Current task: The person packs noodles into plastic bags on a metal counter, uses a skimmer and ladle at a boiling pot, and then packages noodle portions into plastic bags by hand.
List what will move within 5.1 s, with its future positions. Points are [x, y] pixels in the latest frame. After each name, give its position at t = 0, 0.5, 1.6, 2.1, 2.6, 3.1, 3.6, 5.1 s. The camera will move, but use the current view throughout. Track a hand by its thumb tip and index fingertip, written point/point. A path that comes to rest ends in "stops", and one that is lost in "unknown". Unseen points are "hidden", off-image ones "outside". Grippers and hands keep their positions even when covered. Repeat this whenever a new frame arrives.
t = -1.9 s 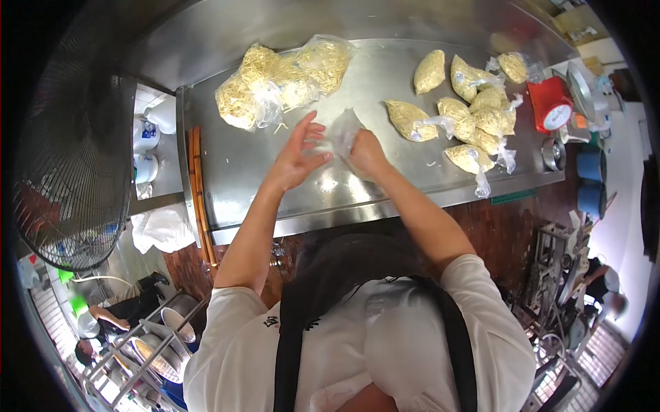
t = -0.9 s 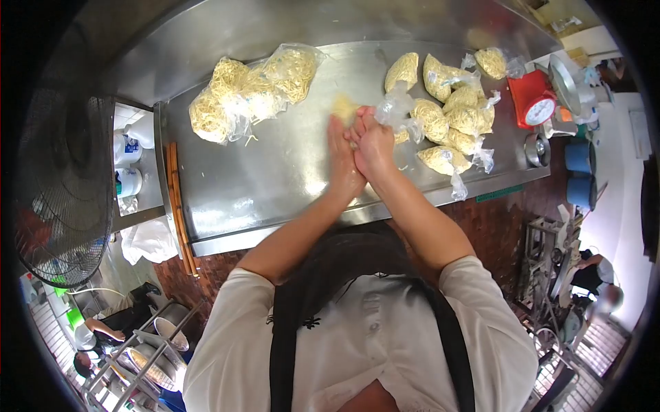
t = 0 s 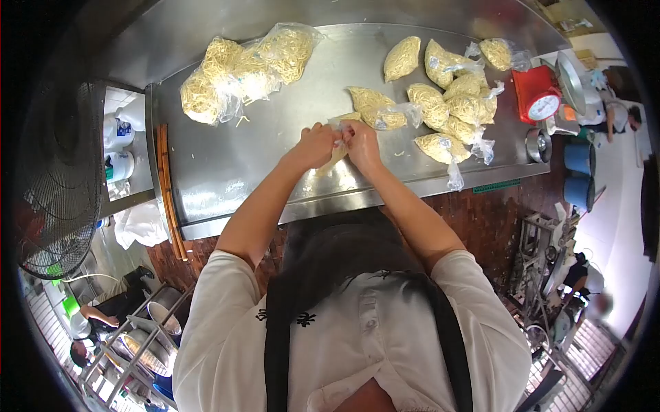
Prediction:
clear bag of noodles: [336, 144] [340, 127] [405, 103] [434, 80] stops
clear bag of noodles: [288, 50] [288, 50] [288, 50] [296, 52] [345, 118] [355, 142] [333, 139] [311, 148]
left hand: [328, 148]/[338, 146] [325, 144]/[323, 132] [382, 94]/[389, 77] [294, 37]/[286, 33] [349, 110]/[336, 76] [348, 121]/[349, 110] [336, 130]/[338, 127] [302, 139]/[290, 108]
right hand: [346, 133]/[343, 126] [336, 145]/[334, 134] [442, 84]/[446, 86] [398, 156]/[401, 148] [337, 123]/[335, 98] [353, 123]/[383, 78] [327, 152]/[331, 128] [300, 150]/[299, 139]

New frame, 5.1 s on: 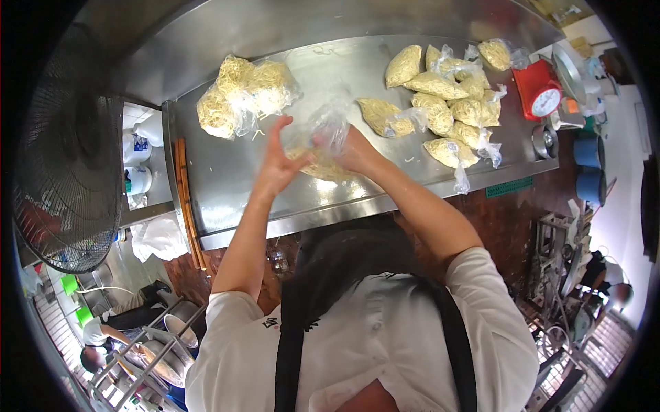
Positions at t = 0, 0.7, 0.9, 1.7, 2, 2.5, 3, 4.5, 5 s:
clear bag of noodles: [324, 154] [358, 139] [354, 131] [367, 98] [331, 136] [346, 160] [339, 175] [394, 79] [394, 79]
clear bag of noodles: [270, 87] [270, 87] [270, 87] [270, 87] [270, 87] [270, 87] [270, 87] [348, 133] [352, 118]
left hand: [315, 146]/[303, 118] [354, 117]/[342, 92] [377, 154]/[342, 113] [329, 109]/[339, 120] [347, 141]/[353, 150] [336, 155]/[343, 146] [339, 152]/[342, 141] [343, 117]/[341, 101] [356, 102]/[350, 89]
right hand: [314, 156]/[313, 147] [354, 120]/[351, 105] [355, 112]/[349, 100] [343, 130]/[346, 114] [371, 162]/[368, 164] [349, 146]/[347, 136] [345, 161]/[342, 151] [347, 128]/[357, 90] [355, 129]/[359, 115]

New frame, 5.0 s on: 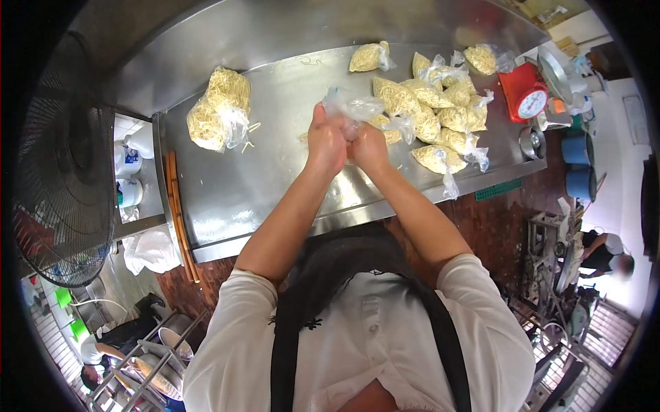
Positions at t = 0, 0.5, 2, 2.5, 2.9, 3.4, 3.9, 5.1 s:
clear bag of noodles: [340, 129] [349, 164] [339, 176] [374, 163] [422, 87] [436, 77] stops
clear bag of noodles: [228, 88] [228, 88] [228, 88] [228, 88] [226, 90] [275, 127] [325, 161] [327, 166]
left hand: [344, 113]/[338, 100] [318, 145]/[315, 133] [326, 163]/[327, 150] [370, 153]/[371, 143] [238, 106]/[224, 101] [266, 93]/[273, 99] [310, 122]/[313, 128] [337, 127]/[344, 116]
right hand: [343, 140]/[347, 125] [337, 149]/[338, 135] [337, 170]/[332, 159] [377, 138]/[379, 136] [416, 125]/[419, 122] [296, 140]/[295, 121] [326, 134]/[321, 136] [328, 161]/[334, 144]

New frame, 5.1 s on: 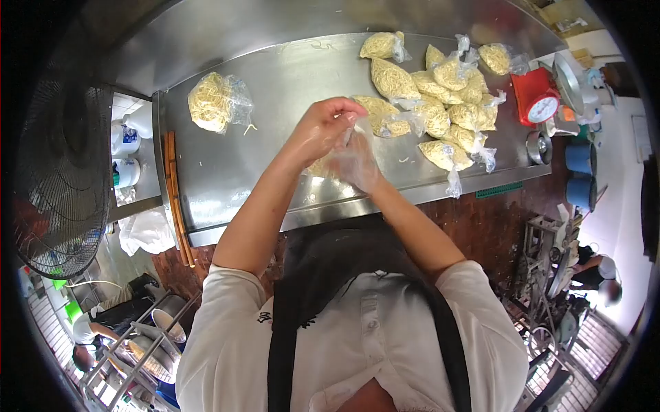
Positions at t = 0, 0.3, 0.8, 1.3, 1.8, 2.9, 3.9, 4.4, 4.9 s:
clear bag of noodles: [335, 157] [346, 136] [346, 113] [353, 138] [359, 129] [365, 170] [432, 94] stops
clear bag of noodles: [213, 102] [213, 102] [213, 102] [213, 102] [213, 102] [213, 102] [205, 99] [315, 130] [352, 149]
left hand: [349, 116]/[357, 105] [334, 139]/[333, 123] [345, 112]/[341, 94] [337, 135]/[334, 113] [347, 156]/[349, 157] [367, 172]/[367, 164] [239, 93]/[236, 92] [313, 136]/[308, 113] [349, 110]/[352, 110]
right hand: [335, 150]/[342, 132] [334, 154]/[342, 128] [340, 128]/[343, 114] [336, 115]/[338, 125] [358, 152]/[358, 151] [371, 160]/[370, 154] [317, 172]/[314, 152] [318, 138]/[329, 116] [347, 162]/[376, 118]

